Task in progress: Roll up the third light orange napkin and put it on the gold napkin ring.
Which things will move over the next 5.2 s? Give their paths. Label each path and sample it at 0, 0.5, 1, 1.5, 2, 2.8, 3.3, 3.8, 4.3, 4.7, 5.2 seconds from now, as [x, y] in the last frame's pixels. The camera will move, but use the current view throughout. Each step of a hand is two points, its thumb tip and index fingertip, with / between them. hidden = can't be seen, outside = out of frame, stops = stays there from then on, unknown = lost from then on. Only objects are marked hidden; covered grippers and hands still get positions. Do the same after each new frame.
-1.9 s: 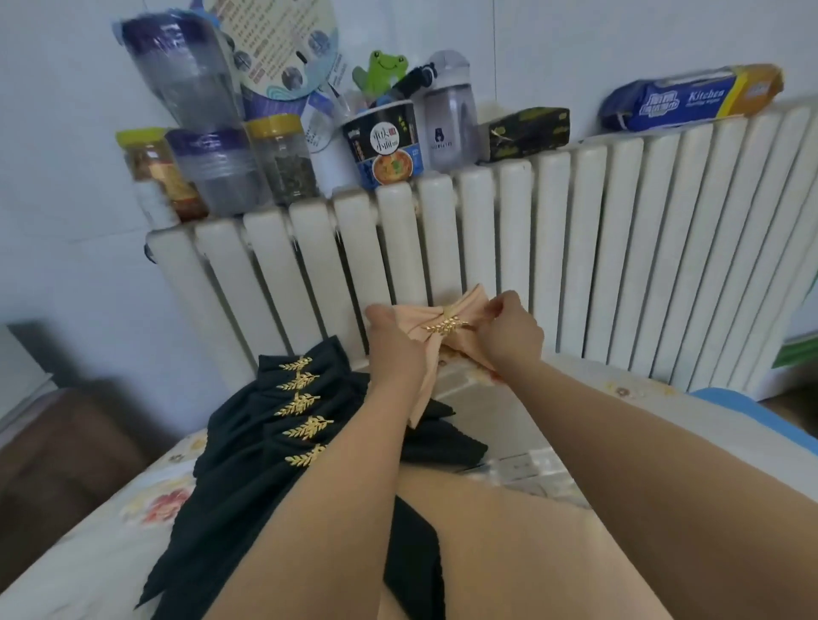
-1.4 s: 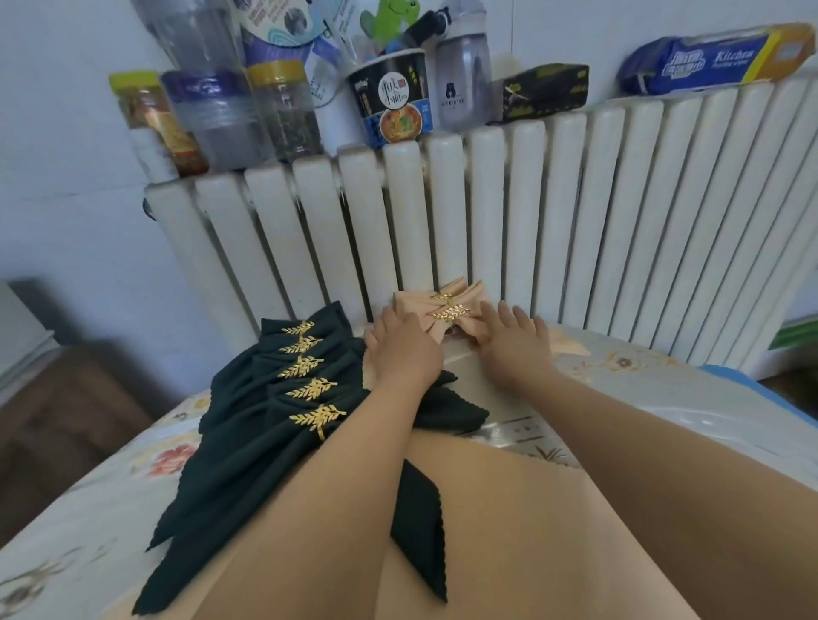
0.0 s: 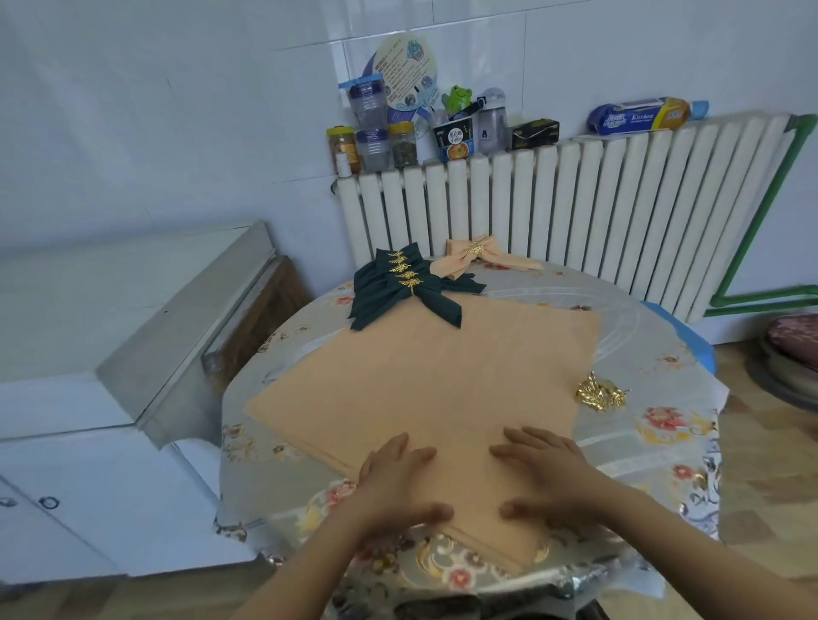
light orange cloth napkin: [447, 390] [447, 389] [445, 387] [442, 388] [442, 384] [439, 391] [444, 389] [447, 373] [445, 378] [446, 410] [436, 416]
pile of gold napkin rings: [599, 394] [599, 394] [599, 394] [599, 394] [587, 395] [621, 376] [638, 374] stops
left hand: [452, 503]/[433, 441] [455, 488]/[451, 473] [459, 534]/[459, 516] [471, 501]/[473, 491] [469, 411]/[466, 434] [462, 413]/[460, 433] [449, 405]/[444, 432] [404, 390]/[386, 422] [395, 365]/[369, 393] [392, 389]/[369, 413] [375, 348]/[378, 361]
right hand: [494, 509]/[486, 438] [497, 484]/[503, 481] [494, 567]/[499, 534] [490, 494]/[493, 504] [571, 400]/[583, 363] [602, 379]/[613, 347] [524, 440]/[533, 451] [521, 381]/[545, 404] [506, 357]/[542, 375] [497, 384]/[526, 402] [473, 343]/[474, 345]

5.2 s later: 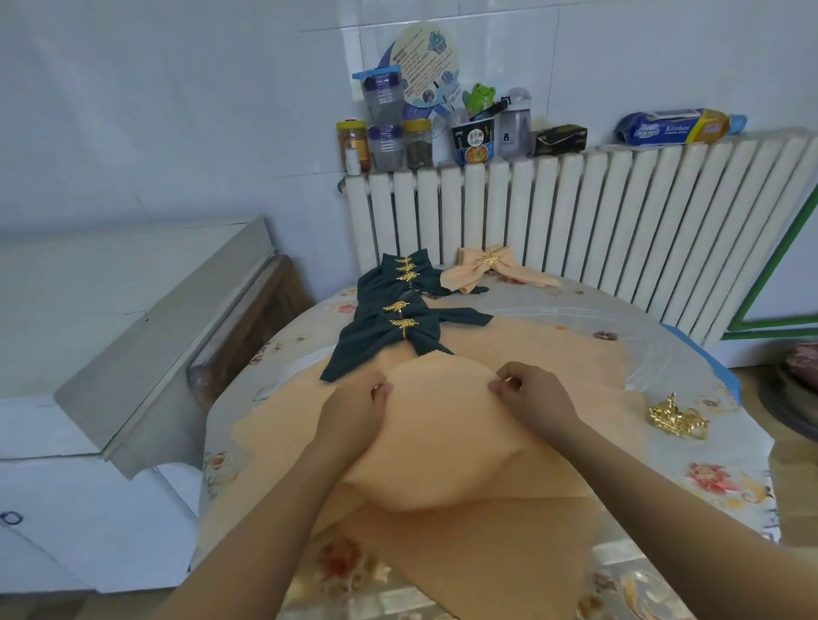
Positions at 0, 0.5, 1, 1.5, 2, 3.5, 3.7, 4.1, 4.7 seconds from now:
light orange cloth napkin: [441, 441] [419, 409] [413, 381] [417, 380] [415, 399] [484, 483] [504, 504] [490, 498] [471, 484]
dark green napkin bow with gold ring: [404, 325] [408, 323] [414, 302] [414, 294] stops
dark green napkin bow with gold ring: [396, 308] [396, 308] [406, 286] stops
left hand: [382, 375]/[384, 388] [393, 326]/[399, 313] [411, 306]/[414, 289] [415, 296]/[408, 280] [384, 357]/[376, 353] [383, 530]/[390, 529] [415, 497]/[405, 497] [409, 429]/[395, 408] [455, 385]/[450, 375]
right hand: [492, 373]/[492, 375] [449, 355]/[451, 358] [455, 351]/[458, 357] [451, 355]/[452, 358] [445, 335]/[447, 336] [579, 443]/[587, 430] [600, 455]/[594, 420] [569, 439]/[586, 429] [516, 401]/[503, 394]

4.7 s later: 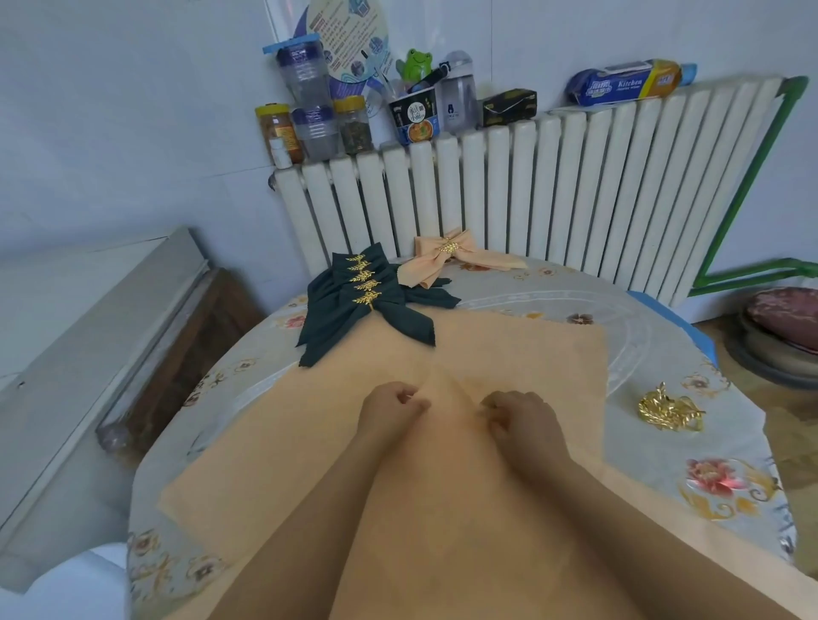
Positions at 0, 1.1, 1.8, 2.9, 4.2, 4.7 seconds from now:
light orange cloth napkin: [454, 518] [452, 518] [447, 538] [464, 556] [484, 590] [487, 619]
left hand: [423, 402]/[417, 390] [428, 405]/[441, 408] [427, 424]/[443, 421] [445, 474]/[441, 473] [436, 532]/[433, 523] [448, 594]/[448, 579]
right hand: [493, 413]/[478, 405] [466, 397]/[459, 404] [466, 428]/[459, 430] [478, 458]/[488, 453] [527, 532]/[528, 514] [521, 582]/[503, 531]

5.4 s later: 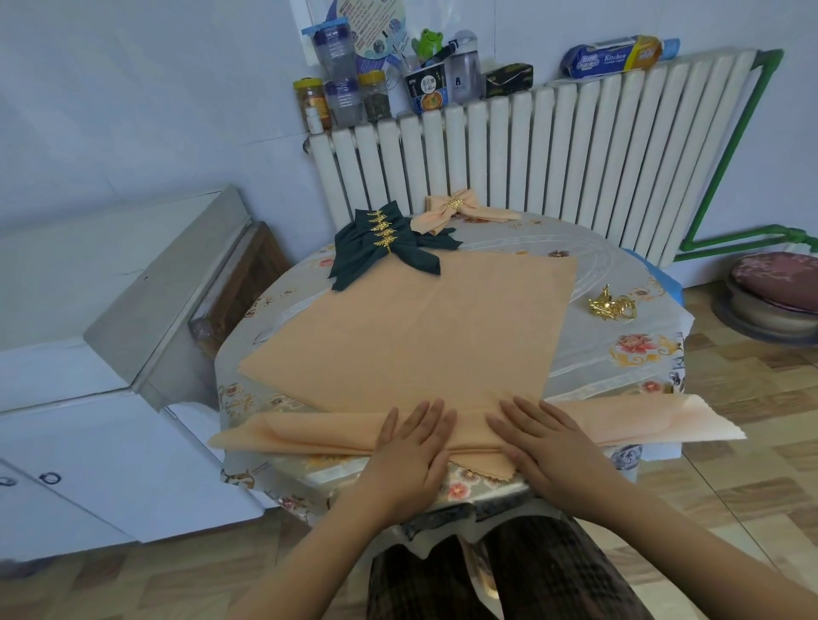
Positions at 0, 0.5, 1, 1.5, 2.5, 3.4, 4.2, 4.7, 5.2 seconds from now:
light orange cloth napkin: [473, 428] [448, 432] [414, 387] [406, 393] [436, 398] [466, 401] [453, 410] [447, 401] [448, 391]
left hand: [447, 445]/[452, 403] [420, 419]/[421, 407] [406, 377]/[403, 371] [396, 387]/[389, 378] [424, 392]/[428, 367] [440, 402]/[442, 369] [437, 413]/[433, 395] [426, 383]/[430, 373] [444, 395]/[444, 367]
right hand: [505, 429]/[497, 428] [469, 406]/[474, 395] [409, 391]/[409, 381] [409, 391]/[399, 378] [435, 381]/[448, 388] [480, 380]/[481, 357] [469, 370]/[464, 367] [462, 392]/[455, 386] [468, 392]/[451, 385]

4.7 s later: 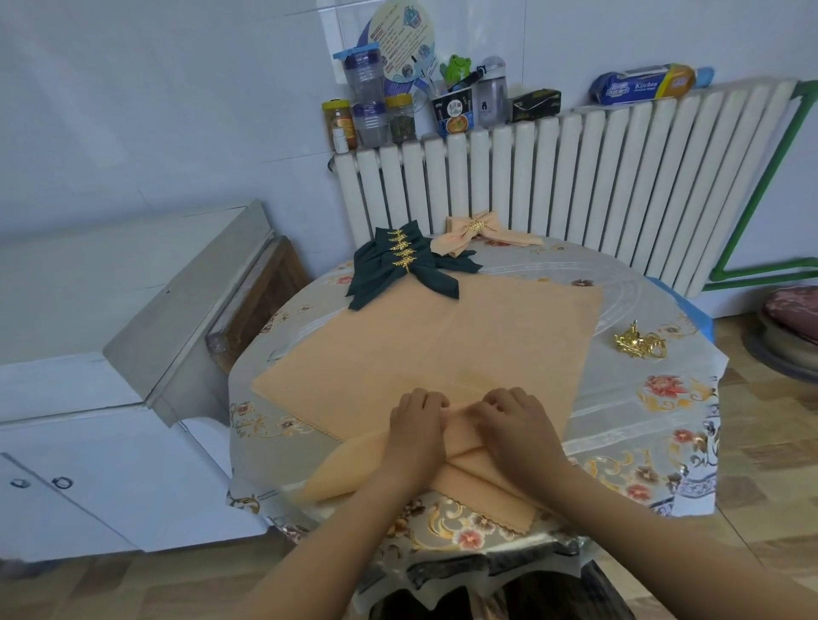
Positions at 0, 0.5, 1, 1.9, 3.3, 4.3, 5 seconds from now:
light orange cloth napkin: [461, 435] [464, 425] [468, 414] [469, 420] [516, 384] [514, 385] [488, 382]
gold leaf napkin ring: hidden hidden hidden hidden [651, 348] [642, 349] [628, 370]
left hand: [441, 414]/[445, 403] [459, 430]/[460, 398] [467, 409]/[469, 372] [465, 424]/[468, 407] [508, 394]/[510, 378] [497, 397]/[504, 381] [476, 388]/[477, 374]
right hand: [478, 427]/[470, 419] [484, 428]/[467, 417] [489, 422]/[474, 418] [476, 418]/[468, 413] [645, 359]/[662, 331] [632, 354]/[646, 347] [607, 377]/[613, 367]

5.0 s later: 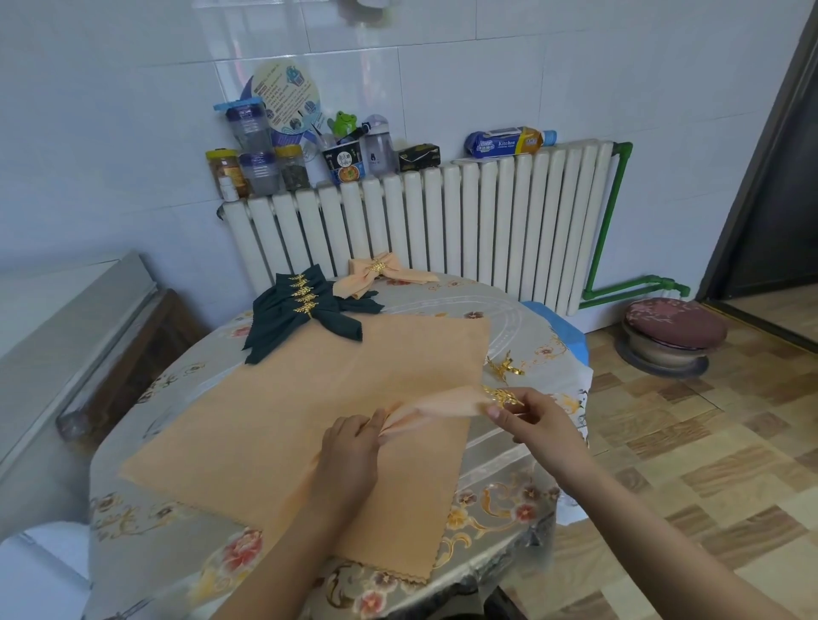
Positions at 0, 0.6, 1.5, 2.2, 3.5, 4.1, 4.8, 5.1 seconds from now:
light orange cloth napkin: [387, 426] [378, 443] [399, 467] [400, 485] [400, 495] [401, 492] [371, 500] [373, 504]
gold leaf napkin ring: [504, 398] [469, 440] [427, 454] [417, 477] [411, 483] [383, 484] [376, 485] [374, 486]
left hand: [375, 434]/[377, 419] [366, 441]/[369, 422] [393, 475]/[406, 447] [382, 488]/[400, 474] [413, 514]/[410, 443] [394, 503]/[393, 457] [367, 503]/[351, 517] [380, 513]/[361, 526]
right hand: [486, 407]/[493, 396] [460, 461]/[452, 428] [415, 484]/[411, 443] [409, 500]/[401, 454] [414, 502]/[417, 469] [414, 503]/[416, 467] [377, 497]/[364, 469] [377, 491]/[365, 449]

